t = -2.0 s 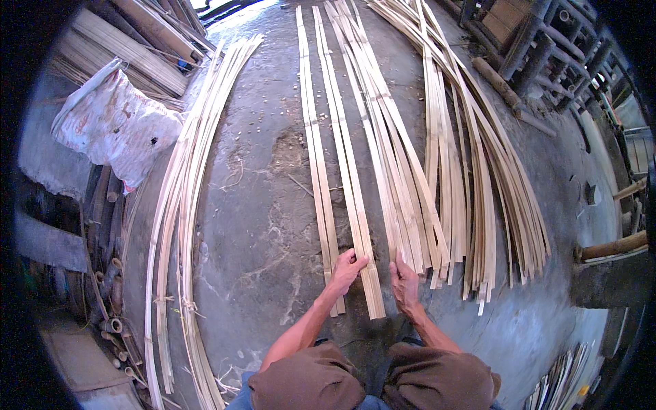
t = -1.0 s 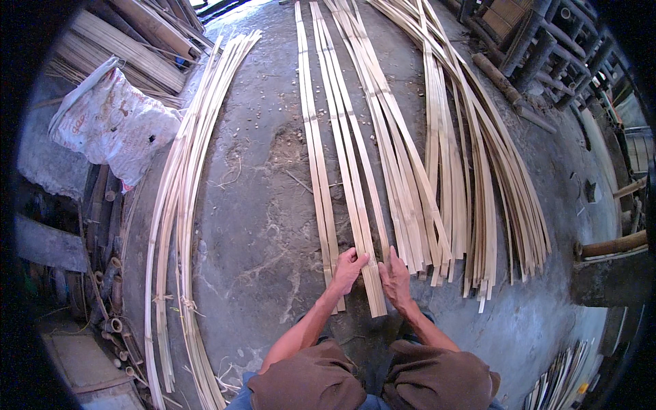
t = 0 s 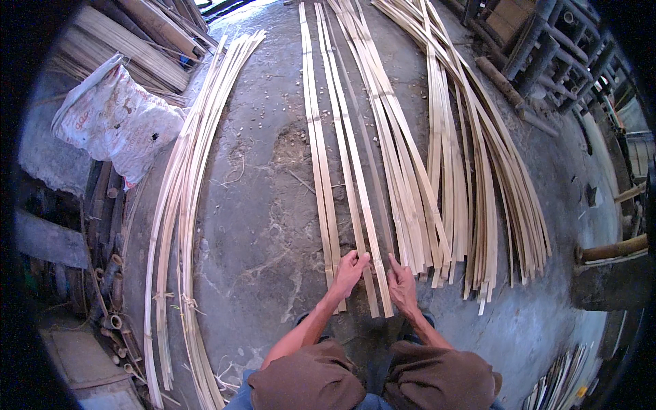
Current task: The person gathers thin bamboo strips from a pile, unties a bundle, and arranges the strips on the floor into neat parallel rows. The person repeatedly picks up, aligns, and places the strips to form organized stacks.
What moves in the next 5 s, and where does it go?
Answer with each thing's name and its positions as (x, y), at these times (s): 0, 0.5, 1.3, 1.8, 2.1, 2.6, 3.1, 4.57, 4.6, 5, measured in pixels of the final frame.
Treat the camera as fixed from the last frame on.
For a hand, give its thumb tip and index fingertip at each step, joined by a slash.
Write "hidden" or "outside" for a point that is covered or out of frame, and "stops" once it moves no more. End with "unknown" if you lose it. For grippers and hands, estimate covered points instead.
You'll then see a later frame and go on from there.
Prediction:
long pale bamboo strip: (371, 158) (387, 154) (336, 159) (337, 158) (338, 160) (333, 161) stops
bamboo strip with a dark back: (357, 158) (359, 158) (359, 158) (359, 158) (359, 158) (359, 158) (361, 161) (363, 159) (364, 158) (370, 158)
left hand: (368, 254)/(369, 258) (363, 264)/(359, 269) (354, 247)/(358, 247) (354, 242)/(354, 245) (351, 247)/(349, 248) (346, 253)/(339, 233) (350, 249)/(342, 231) (376, 241)/(372, 255) (377, 241)/(372, 255) (378, 248)/(370, 262)
right hand: (392, 270)/(395, 253) (400, 265)/(410, 244) (356, 276)/(361, 254) (360, 267)/(361, 247) (358, 268)/(358, 247) (349, 275)/(351, 253) (370, 254)/(382, 234) (431, 240)/(427, 248) (430, 242)/(426, 250) (420, 263)/(419, 263)

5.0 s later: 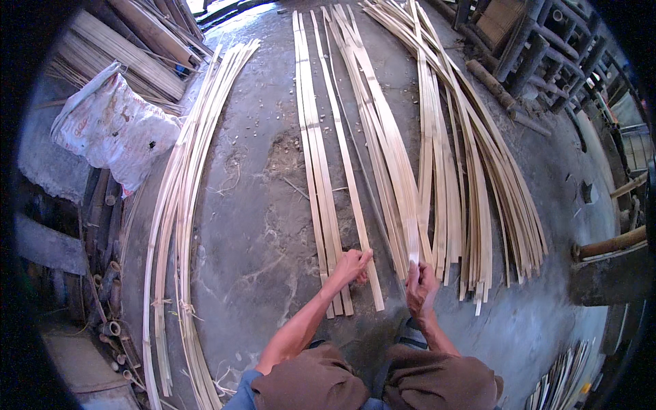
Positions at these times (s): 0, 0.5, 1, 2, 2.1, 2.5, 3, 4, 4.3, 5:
long pale bamboo strip: (399, 157) (349, 159) (335, 163) (332, 165) (330, 165) (318, 165) (305, 168) stops
left hand: (372, 253)/(364, 267) (344, 252)/(336, 231) (343, 255)/(338, 234) (344, 237)/(339, 231) (344, 226)/(352, 231) (330, 221)/(336, 229) (316, 237)/(314, 237) (320, 242)/(304, 229) (361, 252)/(352, 236) (357, 254)/(353, 239)
right hand: (413, 266)/(412, 267) (372, 264)/(374, 268) (351, 279)/(360, 261) (353, 288)/(356, 270) (352, 291)/(353, 272) (358, 291)/(357, 275) (356, 295)/(354, 284) (396, 251)/(405, 244) (398, 251)/(404, 243) (398, 253)/(396, 257)

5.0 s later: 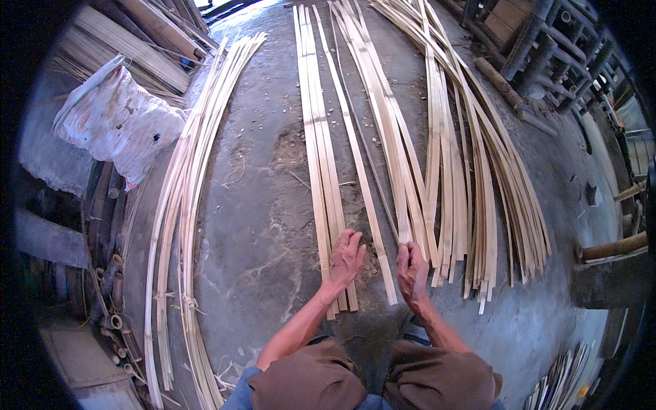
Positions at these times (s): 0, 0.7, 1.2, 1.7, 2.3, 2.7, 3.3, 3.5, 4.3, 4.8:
long pale bamboo strip: (312, 160) (306, 161) (308, 161) (308, 161) (306, 160) (306, 161) (295, 162) (291, 160) (283, 160) (283, 160)
long pale bamboo strip: (392, 154) (341, 158) (339, 158) (340, 159) (346, 157) (344, 157) (345, 157) (342, 157) (308, 160) (307, 162)
left hand: (363, 248)/(358, 233) (321, 240)/(308, 228) (324, 238)/(317, 227) (323, 239)/(316, 228) (323, 238)/(316, 228) (321, 238)/(314, 228) (309, 230)/(303, 226) (303, 221)/(301, 219) (319, 225)/(312, 217) (319, 234)/(308, 223)
right hand: (404, 248)/(402, 252) (355, 272)/(362, 254) (354, 278)/(358, 261) (355, 280)/(361, 263) (362, 276)/(373, 257) (364, 275)/(360, 268) (360, 278)/(363, 262) (359, 278)/(363, 260) (321, 287)/(322, 270) (337, 291)/(333, 285)

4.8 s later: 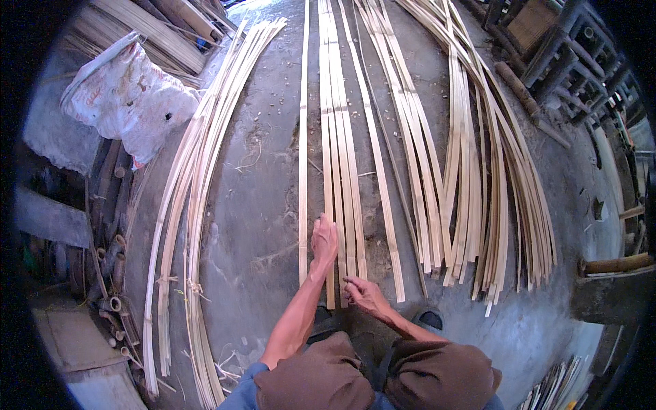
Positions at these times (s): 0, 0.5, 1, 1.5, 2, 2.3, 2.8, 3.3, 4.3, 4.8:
long pale bamboo strip: (303, 149) (303, 149) (303, 149) (303, 149) (303, 149) (303, 149) (303, 149) (303, 149) (303, 149) (305, 166)
long pale bamboo strip: hidden hidden (419, 152) (401, 147) (363, 148) (367, 148) (360, 151) (361, 154) (361, 164) (361, 169)
left hand: (333, 225)/(322, 213) (335, 226)/(323, 213) (388, 242)/(376, 227) (384, 246)/(380, 236) (359, 239)/(353, 217) (359, 240)/(354, 218) (357, 239)/(354, 218) (355, 238)/(353, 217) (355, 236)/(354, 215) (316, 223)/(303, 211)
right hand: (349, 283)/(344, 277) (415, 240)/(418, 233) (425, 235)/(431, 226) (411, 247)/(419, 233) (375, 255)/(381, 238) (376, 258)/(383, 240) (368, 269)/(371, 250) (366, 268)/(372, 250) (365, 276)/(372, 256) (366, 276)/(373, 257)

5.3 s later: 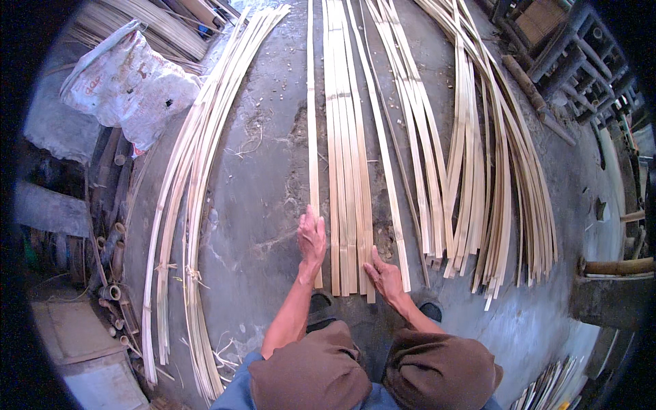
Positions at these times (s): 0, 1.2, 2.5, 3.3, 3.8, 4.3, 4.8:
long pale bamboo strip: (313, 140) (319, 146) (323, 158) (321, 133) stops
long pale bamboo strip: (362, 142) (363, 149) (363, 161) (363, 147) (363, 147) (363, 147) (362, 134)
left hand: (320, 220)/(308, 206) (326, 228)/(314, 215) (324, 227)/(322, 218) (326, 229)/(312, 216) (329, 225)/(319, 213) (372, 243)/(368, 230) (368, 243)/(365, 232)
right hand: (367, 266)/(375, 246) (366, 258)/(373, 238) (374, 256)/(377, 248) (373, 260)/(376, 250) (397, 246)/(408, 231) (391, 247)/(401, 234) (386, 250)/(392, 235)

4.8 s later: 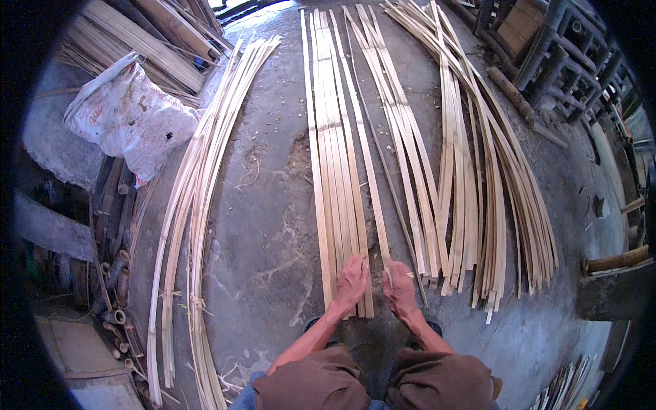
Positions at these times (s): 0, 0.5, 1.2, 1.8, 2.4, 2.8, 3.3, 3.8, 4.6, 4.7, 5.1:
long pale bamboo strip: (354, 164) (356, 162) (313, 162) (279, 174) stops
long pale bamboo strip: hidden hidden hidden hidden (414, 159) (404, 159) (382, 160) (358, 164) stops
left hand: (367, 268)/(363, 257) (362, 260)/(359, 250) (318, 235)/(324, 244) (286, 258)/(284, 259) (328, 255)/(319, 241) (365, 258)/(356, 234) (367, 260)/(357, 235) (362, 256)/(356, 235) (366, 259)/(363, 237) stops
right hand: (384, 273)/(390, 259) (364, 283)/(377, 259) (383, 280)/(388, 263) (416, 254)/(420, 245) (423, 239)/(429, 233) (423, 250)/(425, 250) (401, 274)/(401, 274) (374, 291)/(380, 272) (374, 285)/(376, 270) (388, 270)/(394, 259) (387, 273)/(396, 252)

